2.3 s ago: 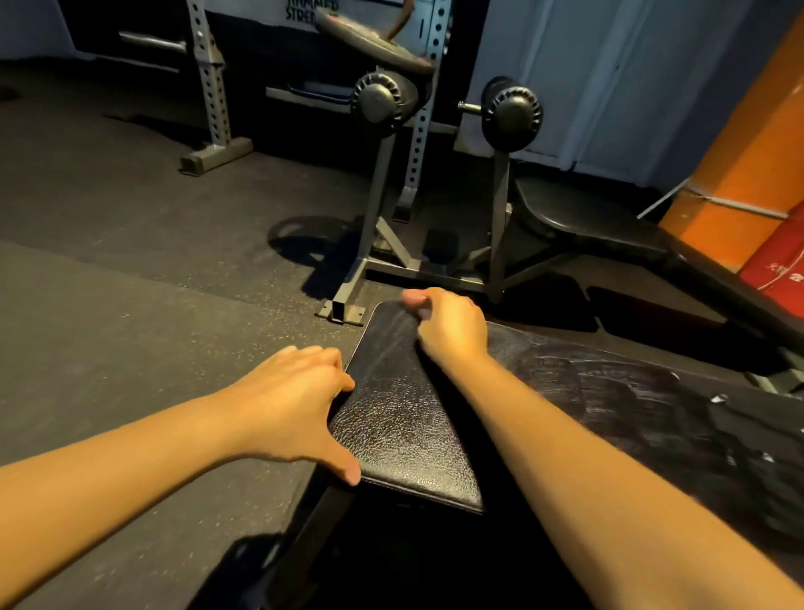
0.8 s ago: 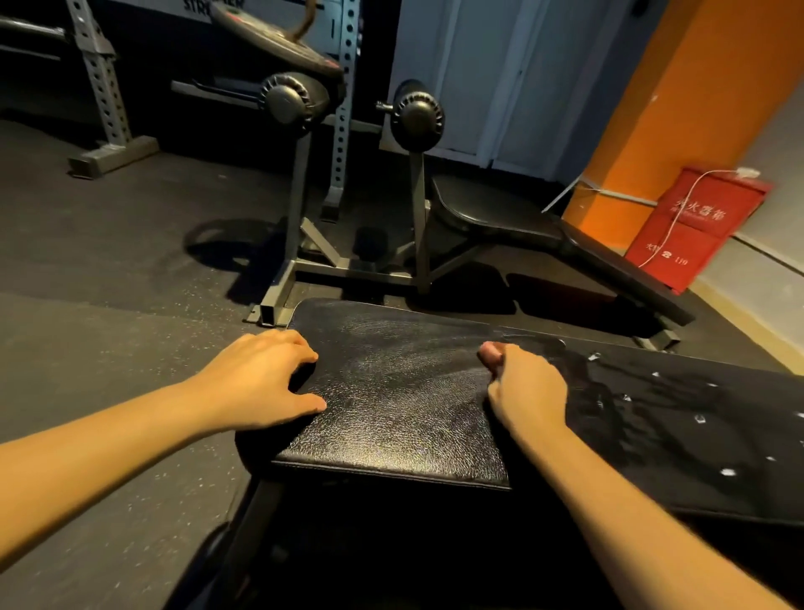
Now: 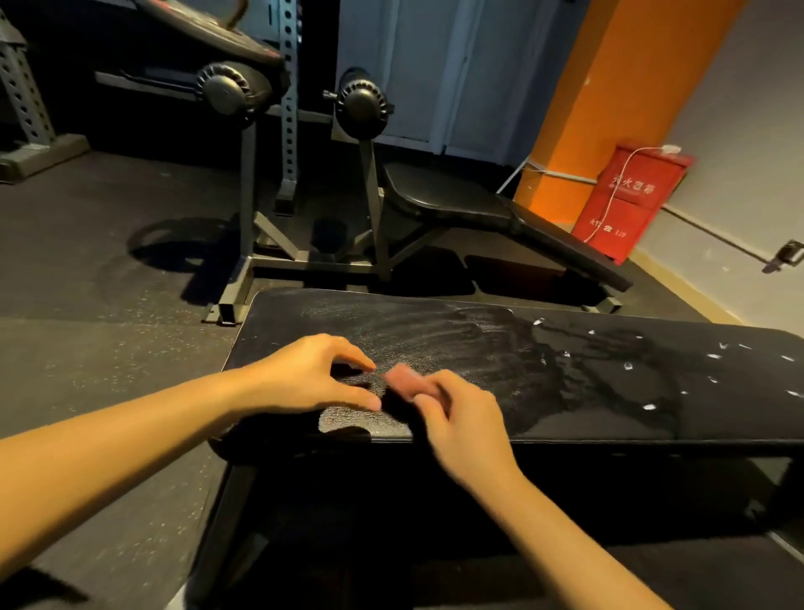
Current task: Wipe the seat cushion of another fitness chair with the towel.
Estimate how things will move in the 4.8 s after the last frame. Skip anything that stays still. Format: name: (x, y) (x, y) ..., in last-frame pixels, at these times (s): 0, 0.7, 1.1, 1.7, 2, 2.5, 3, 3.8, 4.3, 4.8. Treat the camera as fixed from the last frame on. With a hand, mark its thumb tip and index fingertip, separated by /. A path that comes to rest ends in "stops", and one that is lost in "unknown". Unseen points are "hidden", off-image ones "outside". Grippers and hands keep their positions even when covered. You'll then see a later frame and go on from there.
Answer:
small reddish-brown towel: (410, 382) (469, 396) (455, 387) (511, 378) (459, 372) (406, 315) (415, 341) (309, 323) (327, 287) (249, 314)
left hand: (381, 405)/(375, 370) (463, 365)/(451, 357) (436, 374)/(428, 362) (395, 362)/(389, 356) (402, 358)/(395, 353) (383, 354)/(370, 330) (379, 370)/(353, 337) (313, 369)/(278, 320) (284, 392)/(249, 353) (273, 394)/(234, 354)
right hand: (422, 396)/(418, 395) (484, 380)/(452, 375) (480, 358)/(490, 334) (508, 376)/(512, 388) (420, 394)/(433, 376) (396, 340)/(389, 336) (412, 370)/(400, 360) (319, 339)/(300, 348) (317, 299)/(317, 299) (266, 338)/(243, 339)

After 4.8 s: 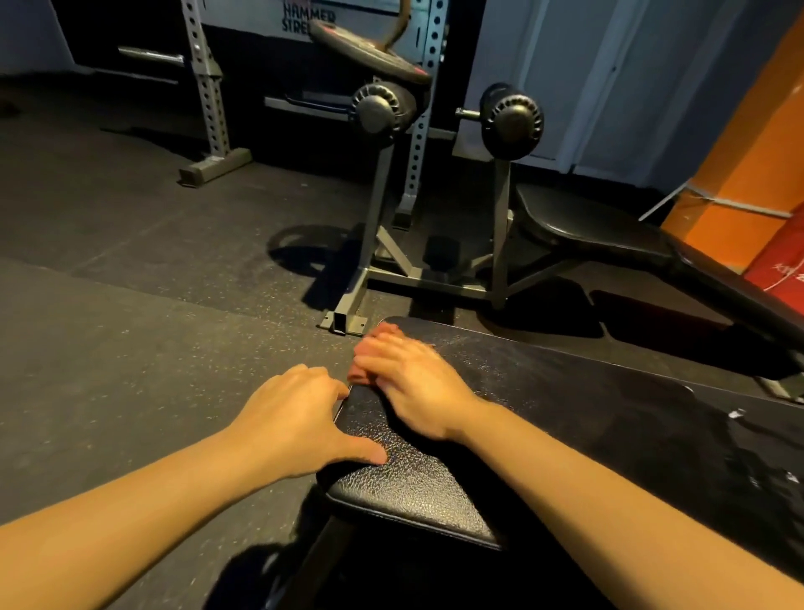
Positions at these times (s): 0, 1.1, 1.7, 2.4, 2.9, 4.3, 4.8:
small reddish-brown towel: (373, 347) (523, 497) (688, 533) outside outside outside outside
left hand: (393, 458)/(353, 390) (481, 490)/(445, 445) (632, 541)/(602, 498) outside outside (791, 528)/(727, 452) outside/(732, 451)
right hand: (387, 378)/(363, 373) (549, 541)/(508, 511) (723, 583)/(673, 526) outside outside outside outside

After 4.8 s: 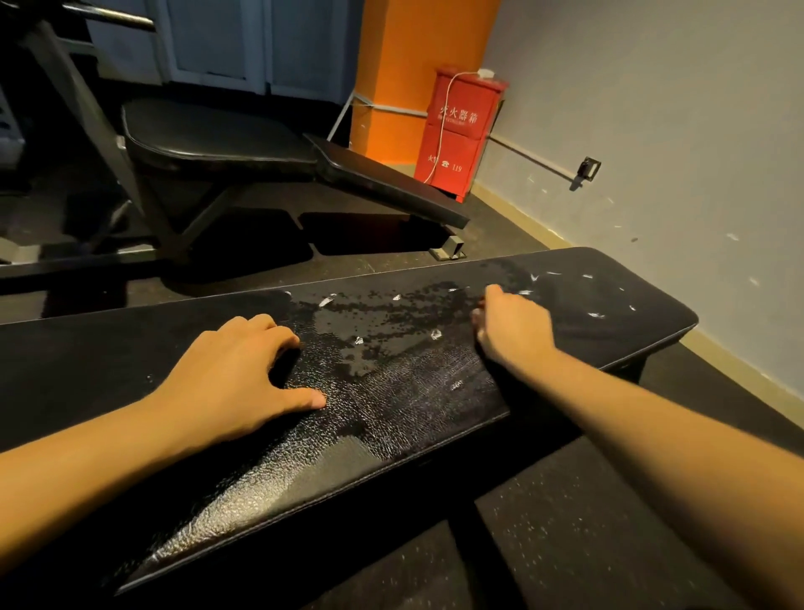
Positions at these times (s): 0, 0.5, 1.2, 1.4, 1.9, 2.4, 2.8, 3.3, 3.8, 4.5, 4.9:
small reddish-brown towel: (480, 314) (454, 307) (394, 355) (438, 353) (396, 344) (279, 340) (321, 319) (364, 297) (398, 280) (444, 297) (347, 393)
left hand: (336, 399)/(306, 342) (299, 404)/(273, 322) (299, 413)/(267, 332) (293, 414)/(265, 334) (289, 410)/(265, 335) (287, 408)/(268, 331) (295, 407)/(269, 333) (259, 413)/(233, 327) (255, 413)/(231, 325) (255, 410)/(233, 324) (247, 416)/(231, 330)
right hand: (481, 314)/(493, 308) (458, 315)/(467, 307) (400, 365)/(407, 347) (439, 355)/(448, 349) (394, 352)/(398, 347) (282, 337)/(287, 332) (387, 285)/(389, 277) (416, 279)/(424, 278) (401, 284)/(410, 285) (447, 300)/(454, 301) (346, 394)/(359, 393)

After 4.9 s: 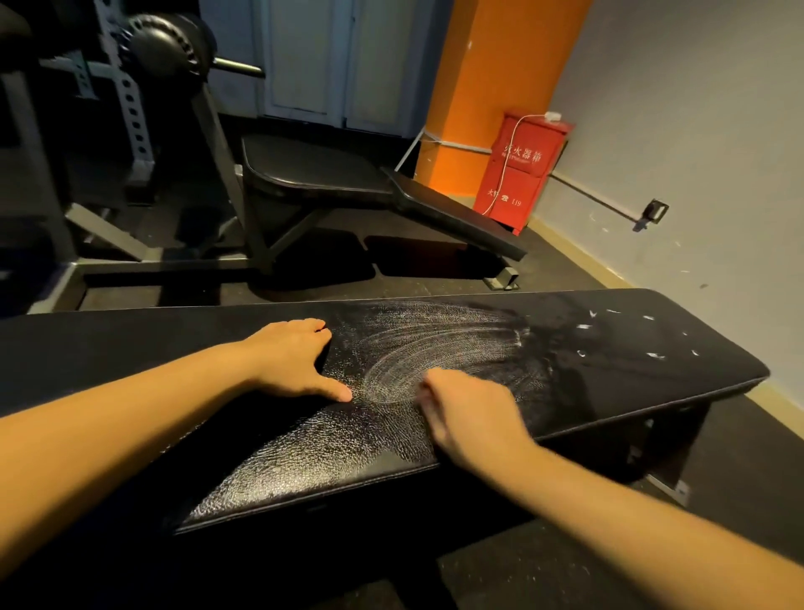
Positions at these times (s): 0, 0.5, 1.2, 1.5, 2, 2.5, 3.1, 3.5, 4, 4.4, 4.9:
small reddish-brown towel: (423, 392) (388, 414) (525, 336) (370, 377) (353, 340) (374, 321) (396, 301) (490, 318) (495, 359) (360, 447) (357, 412)
left hand: (355, 395)/(327, 330) (363, 396)/(329, 330) (374, 394)/(333, 335) (371, 392)/(334, 330) (367, 391)/(339, 330) (364, 390)/(338, 328) (365, 388)/(340, 328) (364, 389)/(338, 328) (366, 391)/(337, 329) (361, 391)/(334, 330) (364, 384)/(335, 327)
right hand: (424, 392)/(433, 394) (390, 419)/(397, 410) (532, 338)/(533, 340) (377, 376)/(372, 375) (362, 340)/(363, 336) (422, 306)/(422, 300) (404, 309)/(405, 304) (493, 326)/(499, 322) (499, 363)/(506, 356) (372, 457)/(369, 441) (367, 418)/(356, 399)

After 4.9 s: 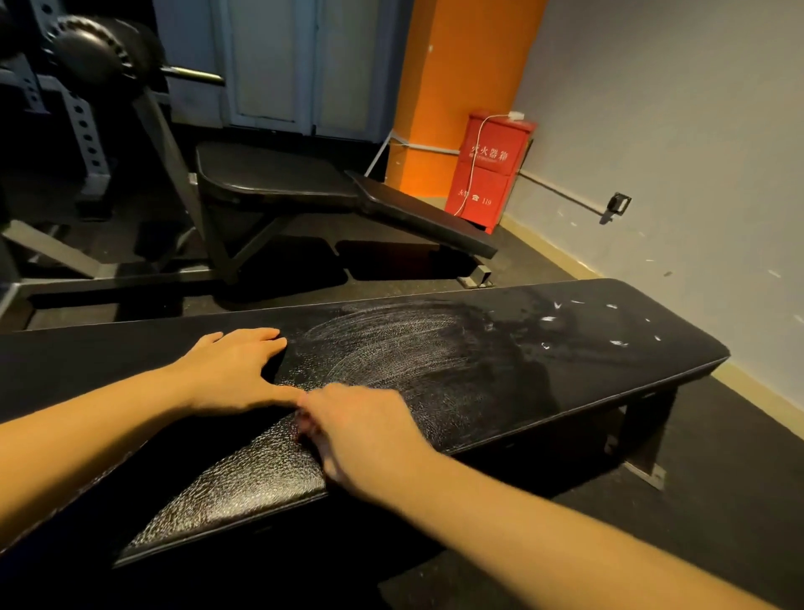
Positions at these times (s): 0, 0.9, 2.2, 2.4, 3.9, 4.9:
small reddish-brown towel: (305, 423) (408, 336) (313, 366) (432, 304) (373, 304) (512, 365)
left hand: (309, 393)/(289, 335) (315, 397)/(291, 338) (308, 397)/(290, 337) (308, 397)/(292, 336) (308, 398)/(292, 336) (400, 427)/(393, 377)
right hand: (316, 429)/(305, 409) (407, 341)/(408, 344) (347, 378)/(328, 372) (455, 327)/(441, 308) (389, 324)/(368, 303) (519, 379)/(521, 378)

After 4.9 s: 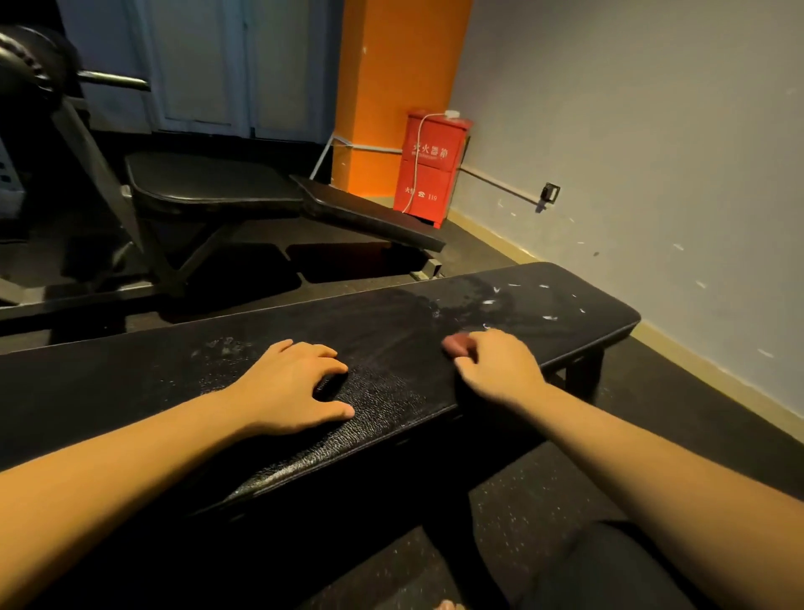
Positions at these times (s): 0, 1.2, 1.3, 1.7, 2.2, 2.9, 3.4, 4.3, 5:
small reddish-brown towel: (457, 345) (463, 314) (428, 338) (467, 304) (452, 290) (435, 295) (453, 291) (406, 301) (505, 342)
left hand: (359, 409)/(351, 367) (408, 310)/(391, 300) (412, 309)/(392, 298) (434, 330)/(395, 294) (435, 325)/(377, 307) (422, 328)/(386, 286) (390, 316)/(373, 296) (459, 335)/(392, 321) (498, 355)/(413, 334)
right hand: (463, 356)/(466, 355) (457, 314)/(465, 319) (428, 339)/(429, 334) (476, 309)/(472, 307) (467, 294)/(463, 294) (449, 304)/(440, 291) (468, 289)/(459, 297) (417, 302)/(408, 302) (529, 339)/(508, 336)

